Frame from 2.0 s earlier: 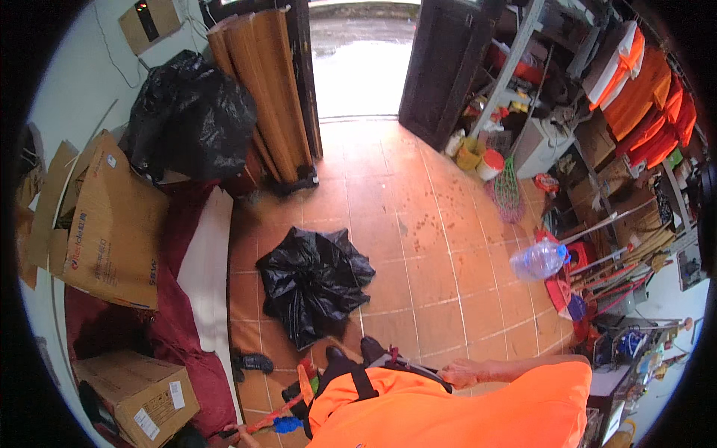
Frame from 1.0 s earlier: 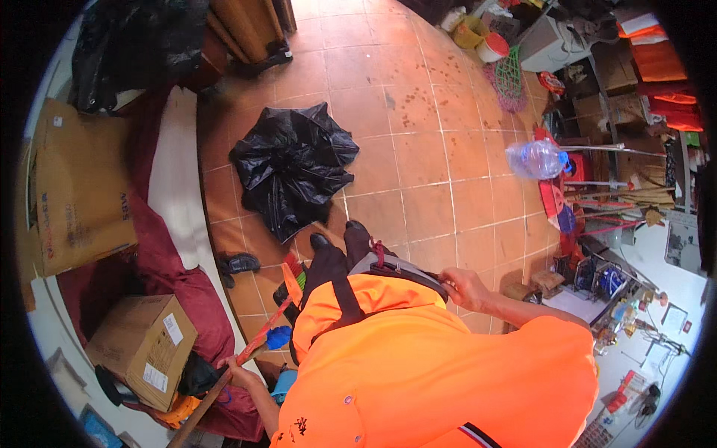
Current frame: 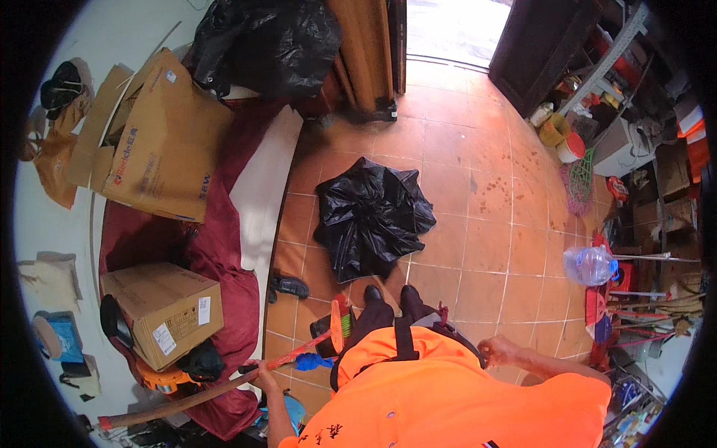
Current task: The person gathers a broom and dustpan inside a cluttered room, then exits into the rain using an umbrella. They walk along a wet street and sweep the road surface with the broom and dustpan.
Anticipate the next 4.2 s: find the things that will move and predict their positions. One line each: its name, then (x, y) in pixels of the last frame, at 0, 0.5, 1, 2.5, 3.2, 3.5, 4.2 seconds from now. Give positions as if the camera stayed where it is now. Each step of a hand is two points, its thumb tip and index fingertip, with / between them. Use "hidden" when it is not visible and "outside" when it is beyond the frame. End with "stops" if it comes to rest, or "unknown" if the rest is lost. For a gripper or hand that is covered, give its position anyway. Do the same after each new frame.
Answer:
broom with red and green bristles: (269, 366) (270, 371) (270, 368) (261, 346) (284, 349) (278, 352) (272, 356)
left hand: (260, 361)/(252, 362) (264, 364)/(254, 364) (260, 366)/(255, 367) (247, 339)/(242, 337) (266, 333)/(260, 331) (265, 339)/(260, 336) (260, 352)/(251, 351)
right hand: (485, 353)/(479, 356) (488, 357)/(486, 355) (482, 350)/(477, 343) (471, 382)/(470, 376) (477, 360)/(475, 358) stops

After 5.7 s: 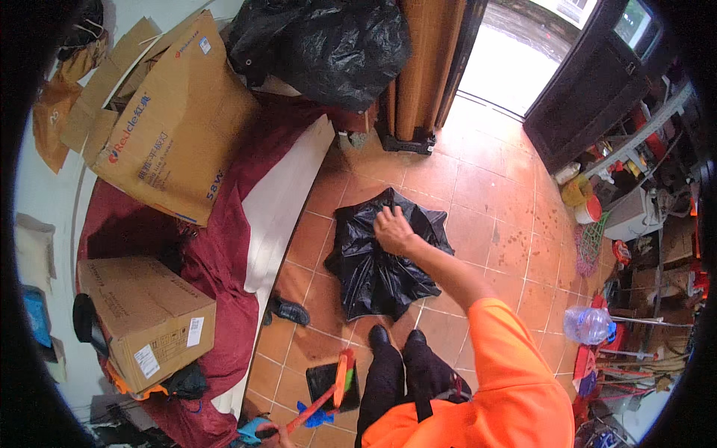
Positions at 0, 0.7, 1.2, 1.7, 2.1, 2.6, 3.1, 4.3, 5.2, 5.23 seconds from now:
black umbrella: (383, 255) (415, 215) (482, 115) (525, 48) (508, 22) (496, 11) (484, 7) outside outside outside
broom with red and green bristles: (294, 424) (300, 358) (397, 213) (472, 109) (469, 57) (445, 30) (416, 10) (378, 42) (379, 13) (391, 5)
black dustpan with blue cloth on handle: (328, 390) (363, 346) (511, 213) (537, 133) (535, 71) (497, 35) (466, 9) (401, 25) (411, 26) (411, 26)
left hand: (276, 423)/(265, 421) (318, 345)/(308, 334) (486, 191)/(488, 179) (542, 101)/(541, 98) (532, 43)/(531, 39) (493, 13)/(491, 9) outside (377, 29)/(375, 36) (372, 7)/(368, 9) (376, 6)/(371, 6)
right hand: (382, 236)/(383, 227) (536, 270)/(538, 273) (598, 207)/(598, 209) (599, 124)/(598, 128) (567, 81)/(567, 85) (539, 46)/(538, 48) (516, 28)/(516, 30) outside outside outside

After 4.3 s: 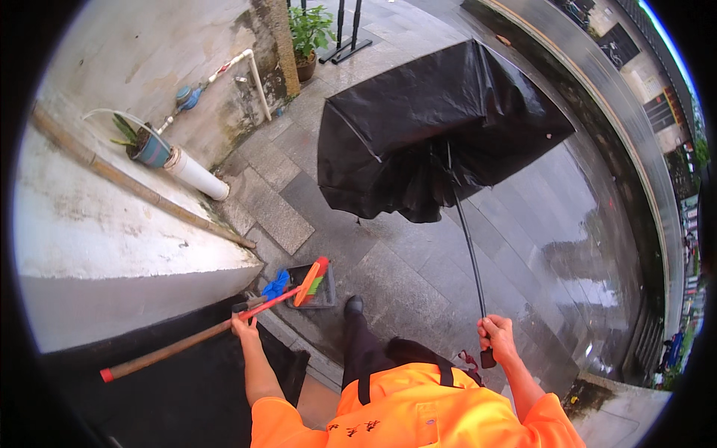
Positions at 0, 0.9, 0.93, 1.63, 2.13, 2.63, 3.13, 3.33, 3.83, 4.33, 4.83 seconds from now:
black umbrella: (437, 137) (509, 162) (513, 163) (559, 207) (537, 230) (517, 209) (538, 250) (560, 267) (584, 341) (598, 348) (654, 317)
broom with red and green bristles: (241, 318) (218, 321) (318, 206) (318, 206) (318, 206) (318, 206) (318, 206) (318, 206) hidden hidden hidden
black dustpan with blue cloth on handle: (305, 287) (324, 297) (324, 297) (324, 297) (324, 297) (324, 297) (324, 297) (324, 297) hidden hidden hidden
left hand: (237, 307)/(236, 308) (202, 310)/(194, 310) (208, 310)/(198, 306) (518, 226)/(517, 233) (528, 262)/(524, 271) (512, 245)/(508, 255) (530, 285)/(525, 294) (539, 295)/(533, 304) (553, 324)/(546, 330) (579, 343)/(575, 350) (632, 310)/(629, 320)
right hand: (485, 320)/(480, 328) (498, 354)/(491, 359) (499, 356)/(491, 361) (507, 384)/(505, 384) (514, 401)/(514, 395) (516, 406)/(511, 404) (495, 432)/(492, 431) (492, 437)/(492, 431) (476, 447)/(470, 445) (487, 419)/(486, 420) (541, 393)/(537, 395)

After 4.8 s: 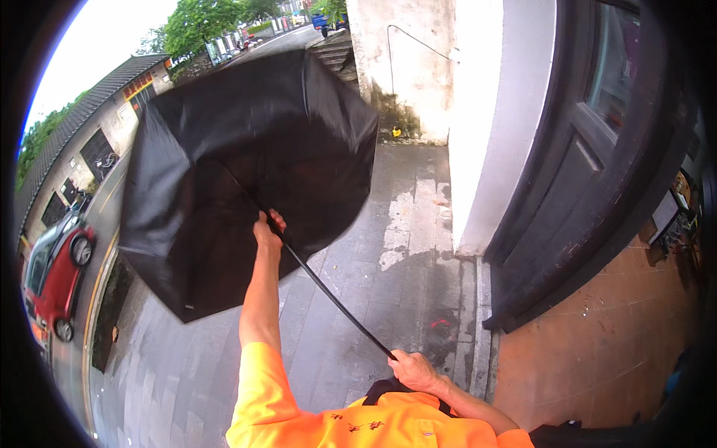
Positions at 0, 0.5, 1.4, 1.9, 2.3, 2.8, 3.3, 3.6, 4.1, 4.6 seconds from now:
black umbrella: (244, 185) (196, 159) (187, 158) (217, 158) (380, 238) (367, 261) (309, 286) (361, 280) (390, 286) (600, 378)
left hand: (259, 209)/(272, 210) (240, 199)/(254, 196) (205, 164)/(211, 162) (201, 178)/(216, 171) (332, 277)/(327, 285) (323, 298)/(325, 302) (280, 293)/(284, 293) (320, 298)/(323, 300) (323, 282)/(328, 283) (480, 308)/(482, 312)
right hand: (390, 363)/(394, 364) (393, 354)/(394, 354) (385, 356)/(388, 358) (389, 369)/(393, 367) (393, 361)/(396, 362) (377, 348)/(363, 348) (438, 395)/(433, 393) (448, 407)/(444, 406) (507, 439)/(504, 438) (633, 425)/(635, 422)

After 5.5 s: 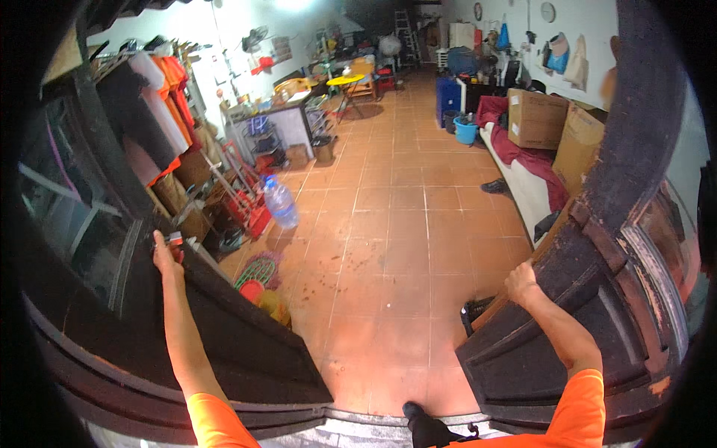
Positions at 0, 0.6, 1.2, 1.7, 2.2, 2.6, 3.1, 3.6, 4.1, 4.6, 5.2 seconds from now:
dark wooden door leaf with padlock: (157, 280) (188, 263) (271, 278) (265, 337) (275, 351) (267, 340) (275, 394) outside stops
dark wooden door leaf with sliding bolt: (611, 263) (599, 296) (619, 360) (613, 372) (615, 381) (618, 380) (586, 431) (575, 252) stops
silver padlock: (175, 243) (205, 240) (326, 327) (350, 408) (345, 438) (349, 436) outside outside hidden hidden hidden
left hand: (156, 231)/(168, 236) (192, 224)/(200, 230) (321, 300)/(341, 309) (340, 384)/(364, 390) (339, 416)/(362, 421) (329, 415)/(355, 424) outside outside unknown
right hand: (511, 287)/(513, 282) (469, 327)/(470, 325) (591, 379)/(602, 359) (583, 389)/(594, 377) (585, 409)/(596, 399) (587, 405)/(597, 397) outside unknown

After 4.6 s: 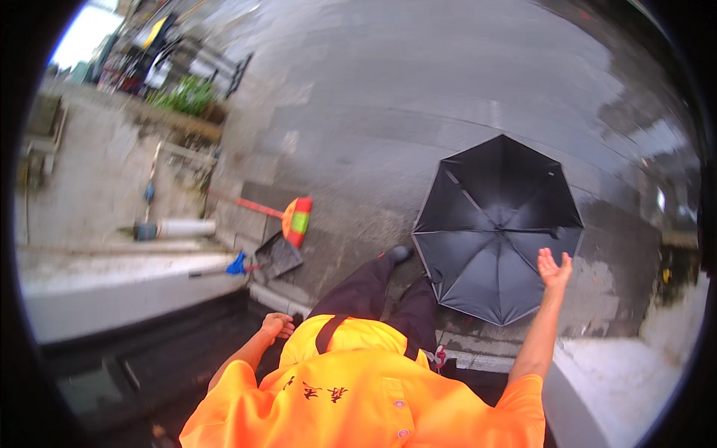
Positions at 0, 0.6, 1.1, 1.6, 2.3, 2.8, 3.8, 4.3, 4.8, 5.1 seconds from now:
black umbrella: (497, 230) (501, 229) (554, 74) (463, 76) (419, 55) (379, 68) (354, 15) outside hidden hidden
broom with red and green bristles: (255, 206) (255, 206) (255, 206) (255, 206) (255, 206) (254, 205) (191, 252) (227, 287) (207, 247) (207, 193)
black dustpan with blue cloth on handle: (274, 258) (274, 258) (274, 258) (274, 258) (274, 258) (274, 258) (274, 258) (279, 264) (268, 242) (271, 194)
left hand: (285, 316)/(290, 318) (290, 350)/(296, 351) (269, 261)/(271, 269) (247, 235)/(248, 241) (270, 233)/(270, 230) (278, 224)/(277, 222) (224, 265)/(225, 265) (258, 296)/(257, 294) (233, 266)/(234, 269) (231, 218)/(231, 220)
right hand: (568, 253)/(553, 250) (535, 232)/(533, 236) (438, 202)/(447, 193) (378, 169)/(376, 175) (372, 134)/(372, 139) (346, 132)/(346, 136) (285, 116)/(284, 123) (257, 142)/(259, 150) (191, 64)/(197, 81) (183, 35)/(188, 44)

